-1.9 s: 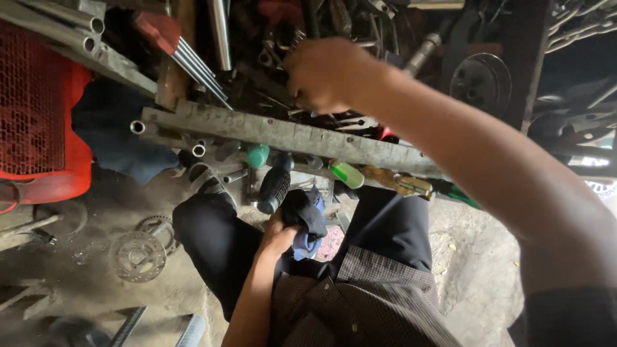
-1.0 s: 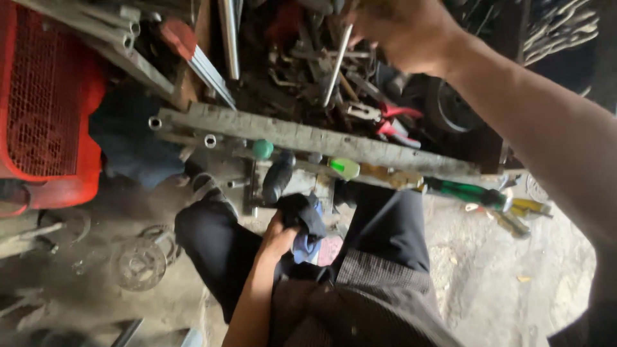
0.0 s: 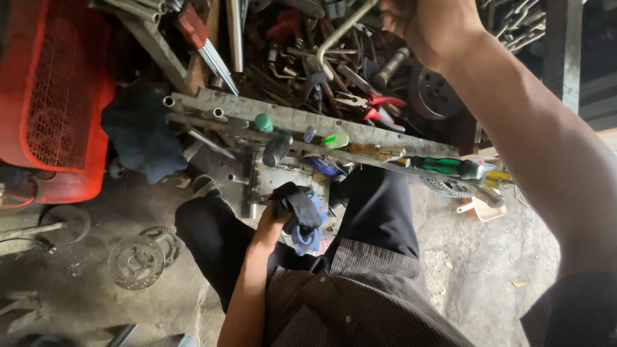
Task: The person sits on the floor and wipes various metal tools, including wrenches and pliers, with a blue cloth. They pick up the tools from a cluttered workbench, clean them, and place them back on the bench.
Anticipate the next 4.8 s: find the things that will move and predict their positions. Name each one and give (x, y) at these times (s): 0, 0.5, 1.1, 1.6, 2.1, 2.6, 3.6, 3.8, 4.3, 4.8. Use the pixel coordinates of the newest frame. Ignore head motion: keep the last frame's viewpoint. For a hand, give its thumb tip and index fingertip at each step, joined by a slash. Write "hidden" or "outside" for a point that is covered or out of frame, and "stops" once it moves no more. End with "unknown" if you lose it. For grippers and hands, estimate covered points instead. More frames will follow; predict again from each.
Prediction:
blue and black cloth: (302, 216) (290, 235) (304, 253) (293, 235) (295, 227) (285, 218) (303, 252) (301, 254) (294, 260) (304, 259)
L-shaped metal socket wrench: (326, 104) (329, 143) (338, 225) (314, 223) (302, 200) hidden hidden hidden hidden hidden
left hand: (291, 212)/(292, 194) (287, 214)/(299, 213) (312, 237)/(303, 211) (276, 207)/(271, 195) (272, 209)/(283, 200) (281, 226)/(290, 214) (304, 254)/(297, 235) (305, 253)/(294, 236) (283, 260)/(290, 236) (296, 257)/(304, 237)

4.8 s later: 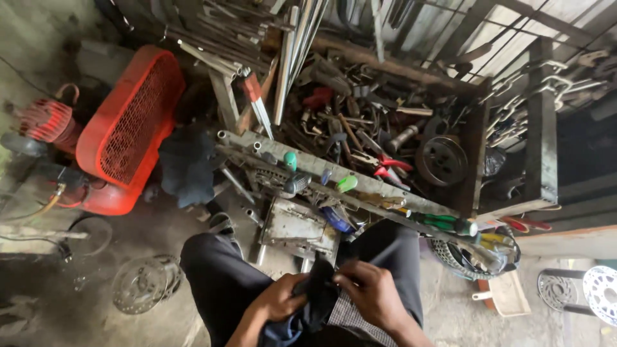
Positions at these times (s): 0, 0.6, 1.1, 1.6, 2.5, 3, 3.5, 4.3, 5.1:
blue and black cloth: (310, 304) (313, 289) (326, 280) (321, 281) (291, 275) (307, 283) (298, 302) (282, 294) (293, 264)
L-shaped metal socket wrench: hidden hidden hidden hidden (310, 251) (319, 226) (320, 237) (321, 257) hidden
left hand: (303, 299)/(314, 282) (309, 289)/(318, 273) (310, 291)/(315, 271) (308, 285)/(311, 254) (281, 297)/(282, 285) (306, 262)/(299, 244) (300, 309)/(295, 275) (263, 273)/(269, 261) (273, 255)/(283, 253)
right hand: (339, 277)/(342, 269) (340, 290)/(343, 291) (350, 283)/(341, 286) (348, 279)/(344, 266) (317, 286)/(325, 283) (325, 294)/(328, 290) (316, 300)/(331, 295) (327, 276)/(329, 299) (304, 279)/(304, 274)

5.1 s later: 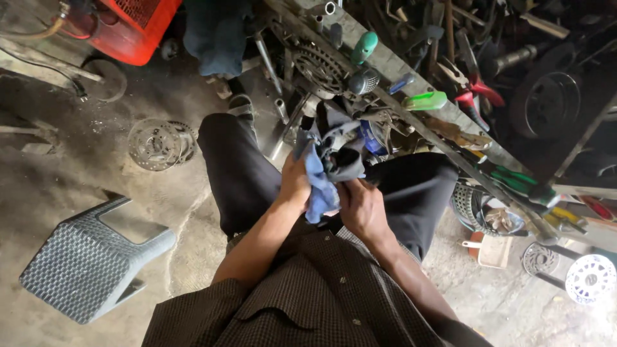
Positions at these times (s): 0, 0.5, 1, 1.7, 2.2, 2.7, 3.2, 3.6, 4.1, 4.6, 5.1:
blue and black cloth: (328, 162) (320, 171) (310, 150) (299, 159) (299, 161) (315, 176) (331, 161) (334, 175) (297, 159) (295, 162) (278, 158)
L-shaped metal socket wrench: hidden hidden (324, 189) (325, 139) (335, 161) (349, 160) (362, 159) (362, 176) (346, 161) (329, 174) (341, 158)
left hand: (308, 146)/(318, 147) (320, 145)/(327, 147) (316, 134)/(306, 119) (306, 133)/(314, 134) (308, 148)/(319, 142) (331, 176)/(332, 172) (340, 180)/(338, 166) (338, 188)/(337, 174) (279, 130)/(296, 127) (287, 128)/(296, 131) (269, 128)/(288, 128)
right hand: (340, 183)/(341, 178) (341, 196)/(341, 188) (329, 192)/(333, 188) (335, 165)/(332, 176) (341, 169)/(340, 161) (344, 173)/(352, 172) (376, 162)/(372, 185) (376, 170)/(378, 185) (387, 164)/(384, 188) (349, 183)/(360, 200) (374, 172)/(370, 195)

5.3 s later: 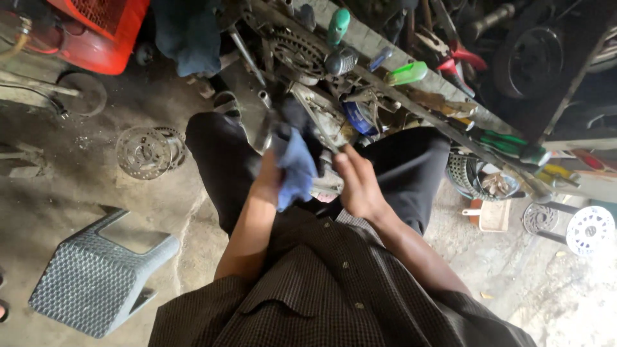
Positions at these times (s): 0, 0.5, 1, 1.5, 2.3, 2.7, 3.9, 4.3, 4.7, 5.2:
blue and black cloth: (294, 156) (305, 164) (306, 174) (303, 205) (306, 191) (291, 177) (305, 164) (298, 132) (283, 141) (307, 159)
L-shaped metal socket wrench: (316, 122) (283, 113) (312, 121) (318, 137) (327, 158) (334, 159) (331, 165) (325, 170) (322, 179) (316, 131)
left hand: (281, 137)/(293, 141) (292, 136)/(299, 138) (310, 166)/(313, 160) (319, 199)/(322, 189) (311, 172)/(309, 157) (278, 147)/(286, 152) (296, 145)/(302, 142) (314, 149)/(300, 139) (272, 128)/(275, 131) (299, 144)/(306, 139)
right hand: (347, 153)/(342, 168) (322, 170)/(317, 160) (331, 170)/(336, 152) (325, 192)/(336, 175) (329, 160)/(329, 168) (352, 159)/(359, 160) (342, 174)/(339, 161) (338, 180)/(336, 170) (340, 194)/(336, 185) (327, 174)/(331, 162)

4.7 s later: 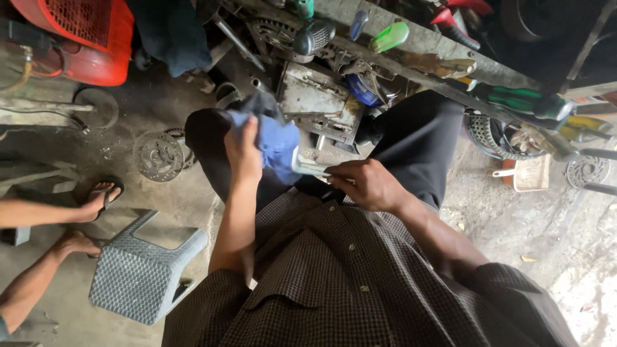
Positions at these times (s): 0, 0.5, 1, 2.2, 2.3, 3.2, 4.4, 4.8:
blue and black cloth: (272, 135) (301, 149) (311, 157) (319, 164) (319, 169) (324, 179) (329, 146) (319, 142)
L-shaped metal socket wrench: (312, 169) (300, 120) (302, 182) (327, 129) (330, 131) (354, 154) stops
left hand: (258, 124)/(263, 125) (290, 135)/(297, 129) (311, 152)/(317, 148) (320, 150)/(322, 153) (322, 154)/(322, 158) (343, 137)/(351, 158) (341, 152)/(335, 156) (321, 142)/(317, 147)
right hand: (332, 182)/(329, 173) (317, 164)/(320, 150) (330, 146)/(344, 153) (334, 128)/(344, 125) (342, 123)/(349, 120) (361, 156)/(360, 145) (369, 119)/(385, 138) (375, 135)/(383, 160)

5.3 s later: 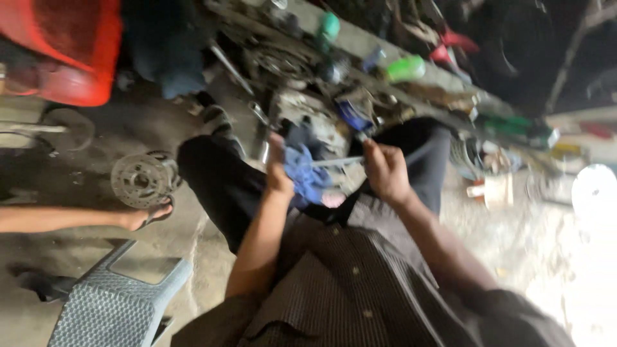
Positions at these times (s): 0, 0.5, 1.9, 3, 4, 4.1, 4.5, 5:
blue and black cloth: (303, 164) (307, 187) (297, 218) (229, 199) (248, 176) (251, 174) (288, 165) (218, 183)
L-shaped metal socket wrench: (337, 162) (340, 190) (314, 186) (269, 165) (298, 189) (301, 191) (315, 202) (332, 211)
left hand: (298, 149)/(302, 160) (289, 144)/(308, 146) (303, 202)/(304, 204) (200, 186)/(210, 186) (228, 167)/(245, 159) (240, 166)/(252, 161) (297, 176)/(281, 156) (285, 208)/(290, 195)
right hand: (371, 145)/(373, 167) (355, 152)/(364, 175) (322, 182)/(333, 175) (277, 180)/(275, 183) (274, 196)/(282, 189) (277, 199)/(285, 189) (320, 208)/(327, 200) (355, 220)/(357, 213)

